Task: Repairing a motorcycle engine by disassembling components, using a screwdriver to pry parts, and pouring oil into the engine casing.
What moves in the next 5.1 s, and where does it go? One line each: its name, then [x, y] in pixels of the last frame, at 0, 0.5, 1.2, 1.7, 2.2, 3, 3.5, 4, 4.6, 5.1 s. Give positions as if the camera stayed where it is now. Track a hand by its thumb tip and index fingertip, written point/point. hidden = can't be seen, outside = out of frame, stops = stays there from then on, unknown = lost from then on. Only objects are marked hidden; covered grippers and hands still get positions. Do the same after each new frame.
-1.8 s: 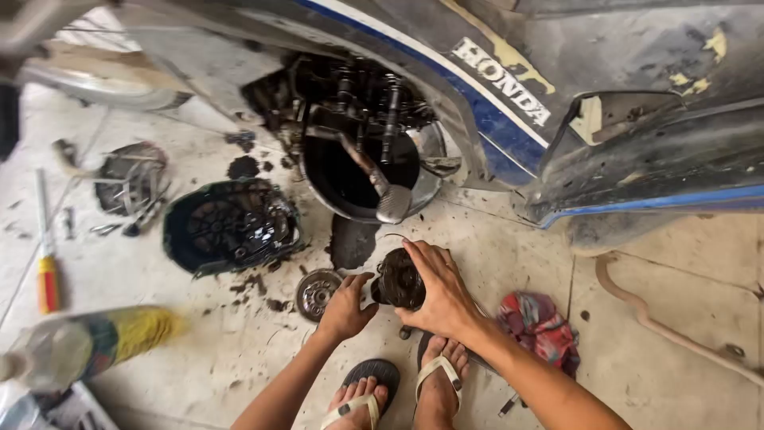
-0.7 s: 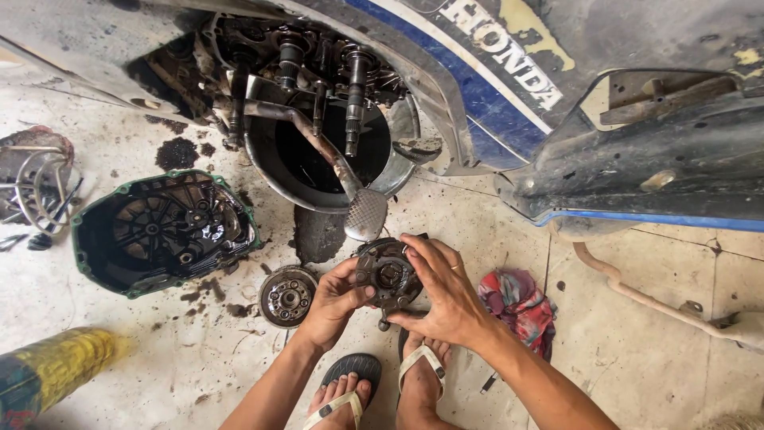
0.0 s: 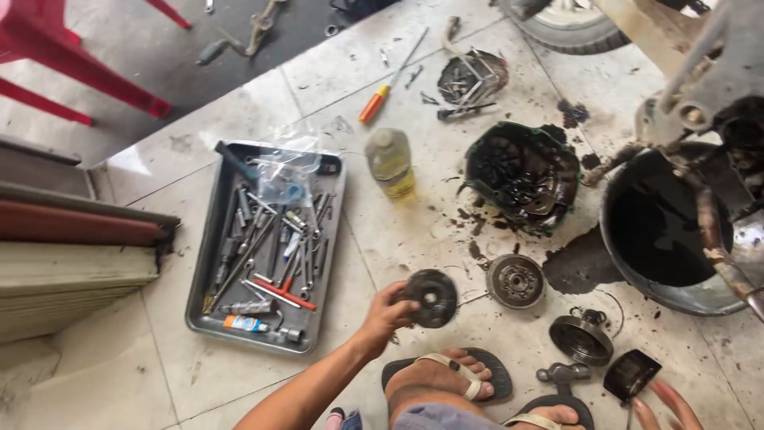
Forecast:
dark round clutch assembly: [431, 299] [329, 287] [574, 218] [635, 215] [642, 196] [632, 193] [623, 203] [635, 206] stops
yellow-handled screwdriver: hidden hidden outside [671, 425] [651, 273] [645, 253] [655, 272] [676, 295] [666, 351] [666, 349]
left hand: [413, 308]/[419, 286] [314, 298]/[320, 278] [555, 213]/[567, 203] [616, 217]/[633, 202] [623, 207]/[635, 189] [618, 207]/[625, 188] [617, 205]/[611, 192] [637, 202]/[625, 194] [629, 206]/[628, 196] [627, 208]/[628, 197]
right hand: [632, 403]/[658, 384] outside outside [666, 424]/[669, 410] [647, 277]/[640, 259] [634, 276]/[640, 252] [644, 277]/[652, 262] [663, 306]/[680, 278] [675, 337]/[673, 317] [666, 339]/[668, 321]

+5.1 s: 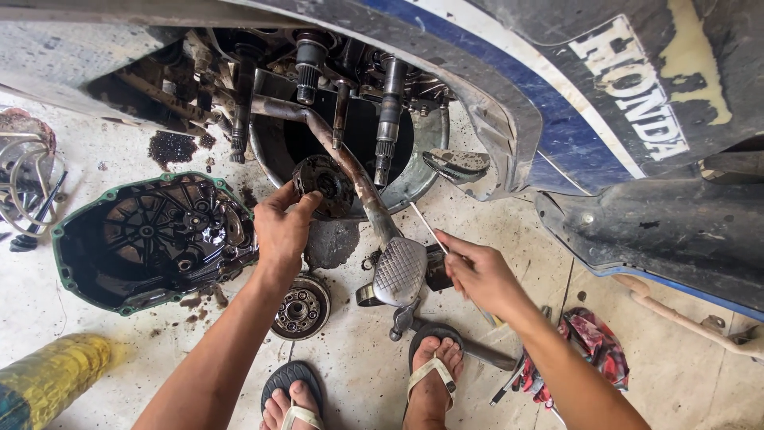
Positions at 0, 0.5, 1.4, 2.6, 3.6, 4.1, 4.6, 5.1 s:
yellow-handled screwdriver: [457, 264] [452, 247] [458, 263] [466, 253] [402, 252] [397, 233] [400, 228] [404, 223]
left hand: [318, 197]/[309, 179] [316, 195]/[306, 178] [317, 197]/[305, 179] [315, 194]/[302, 176] [330, 216]/[321, 185] [333, 215]/[321, 189] [324, 214]/[311, 184] [313, 210]/[308, 188]
right hand: [450, 259]/[437, 235] [463, 258]/[434, 233] [465, 266]/[446, 246] [455, 236]/[446, 223] [407, 262]/[393, 249] [399, 261]/[384, 251] [397, 248]/[388, 238] [405, 239]/[392, 233]

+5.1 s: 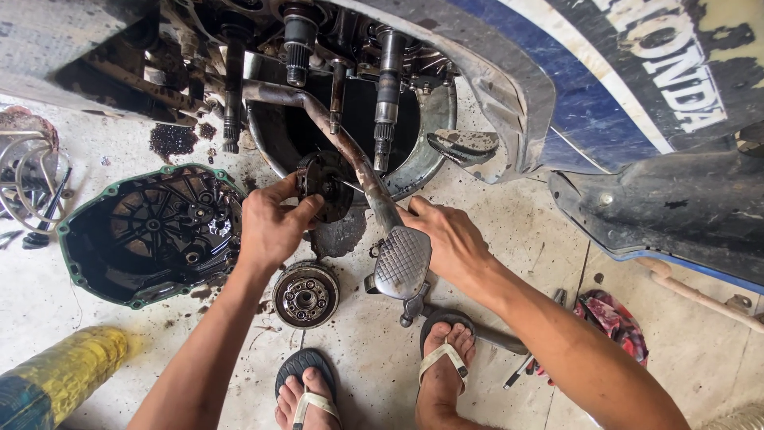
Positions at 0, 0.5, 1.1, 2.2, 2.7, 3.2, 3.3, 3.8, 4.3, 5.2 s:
dark round clutch assembly: [325, 186] [328, 201] [328, 205] [329, 185] [328, 181] [329, 179] [331, 179] [332, 186] [336, 197] [333, 207]
yellow-handled screwdriver: [408, 213] [420, 209] [440, 199] [501, 216] [510, 210] [493, 221] [483, 222] [455, 243] [419, 226] [428, 238]
left hand: [313, 201]/[307, 178] [314, 204]/[319, 187] [316, 200]/[319, 192] [319, 186]/[317, 173] [319, 185]/[317, 173] [318, 187]/[315, 173] [319, 188]/[317, 174] [324, 198]/[320, 174] [332, 207]/[324, 180] [324, 205]/[325, 188]
right hand: [410, 230]/[396, 223] [431, 217]/[403, 219] [446, 202]/[419, 184] [503, 228]/[481, 209] [498, 210]/[483, 195] [495, 231]/[475, 209] [484, 226]/[468, 213] [451, 243]/[429, 224] [422, 232]/[404, 219] [439, 249]/[420, 238]

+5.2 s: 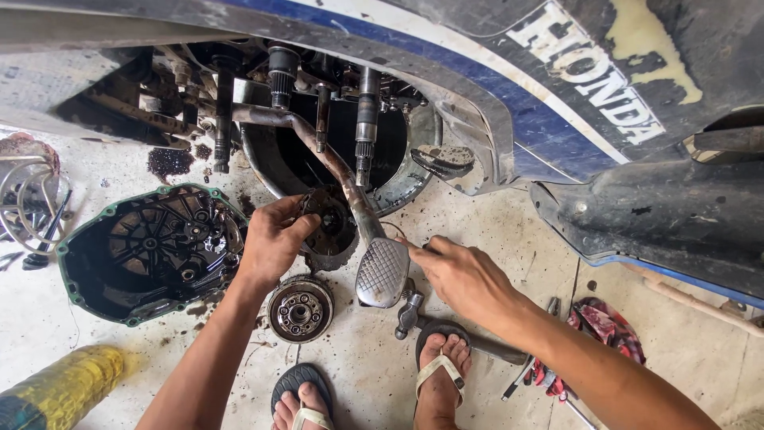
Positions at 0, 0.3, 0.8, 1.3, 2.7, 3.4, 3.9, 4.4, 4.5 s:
dark round clutch assembly: [326, 223] [332, 223] [330, 231] [329, 242] [330, 222] [329, 213] stops
yellow-handled screwdriver: [420, 250] [420, 249] [428, 248] [429, 243] [452, 254] [459, 245] [462, 241] [429, 272] [428, 272]
left hand: [316, 221]/[317, 205] [323, 222]/[322, 205] [321, 229]/[327, 223] [316, 237]/[325, 229] [315, 211]/[325, 205] [313, 202]/[322, 195] [316, 205]/[325, 198] stops
right hand: [431, 261]/[413, 250] [420, 256]/[407, 254] [421, 247]/[408, 238] [420, 243]/[409, 241] [440, 236]/[430, 218] [456, 248]/[440, 229] [466, 242]/[447, 223] [419, 251]/[406, 231] [418, 251]/[405, 235]

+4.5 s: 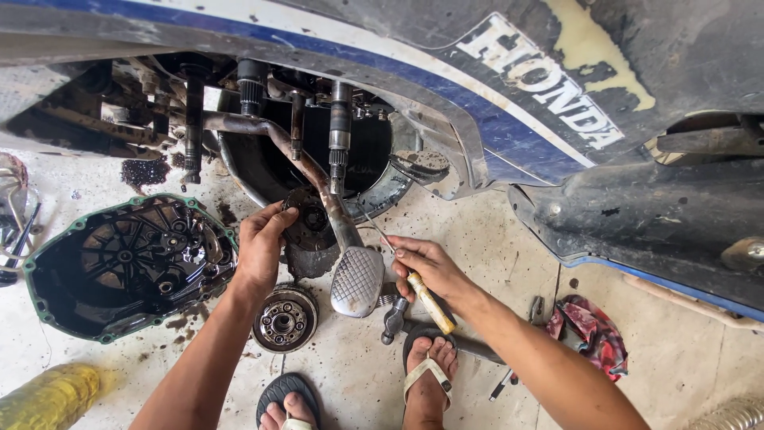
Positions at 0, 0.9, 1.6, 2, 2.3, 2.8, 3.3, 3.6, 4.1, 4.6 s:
dark round clutch assembly: [310, 219] [306, 218] [306, 218] [304, 218] [307, 219] [312, 229] [317, 243] [321, 248] [317, 247] [321, 241]
yellow-handled screwdriver: [411, 275] [413, 265] [428, 256] [443, 258] [449, 256] [401, 270] [408, 250] [415, 246] [423, 243] [419, 255]
left hand: [299, 210]/[309, 205] [297, 210]/[306, 203] [296, 210]/[307, 204] [296, 209]/[306, 204] [296, 213]/[305, 205] [307, 235]/[303, 214] [311, 254]/[317, 226] [310, 251]/[319, 234] [296, 251]/[311, 227] [330, 264]/[316, 223]
right hand: [401, 254]/[388, 238] [406, 265]/[395, 246] [428, 260]/[406, 235] [439, 256]/[420, 237] [441, 254]/[422, 236] [409, 274]/[393, 271] [410, 258]/[400, 255] [415, 246]/[390, 242] [426, 248]/[398, 237] [426, 262]/[392, 248]

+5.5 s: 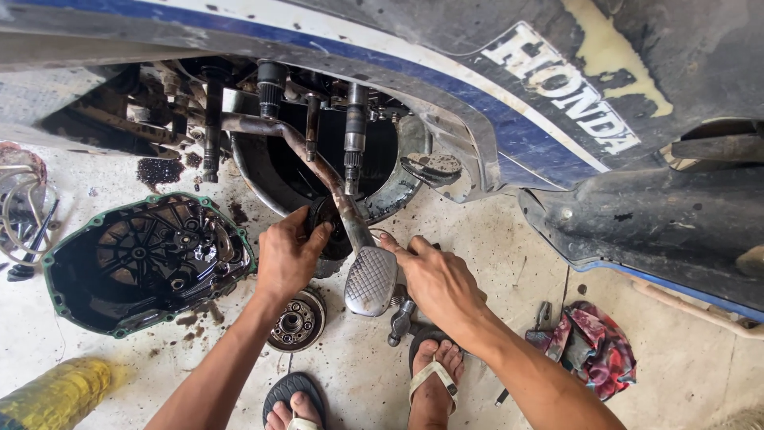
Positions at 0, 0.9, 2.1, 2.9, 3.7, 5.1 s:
dark round clutch assembly: [328, 229] [335, 262] [320, 236] stops
yellow-handled screwdriver: [414, 257] [429, 239] [468, 252] [472, 269] [475, 289] [423, 257]
left hand: [328, 229]/[317, 212] [330, 257]/[337, 240] [301, 218]/[309, 214] [298, 218]/[307, 210] [290, 216]/[309, 205] [324, 255]/[311, 215]
right hand: [415, 262]/[399, 252] [416, 244]/[391, 240] [454, 243]/[442, 231] [462, 252]/[449, 238] [465, 269]/[455, 246] [419, 261]/[407, 258]

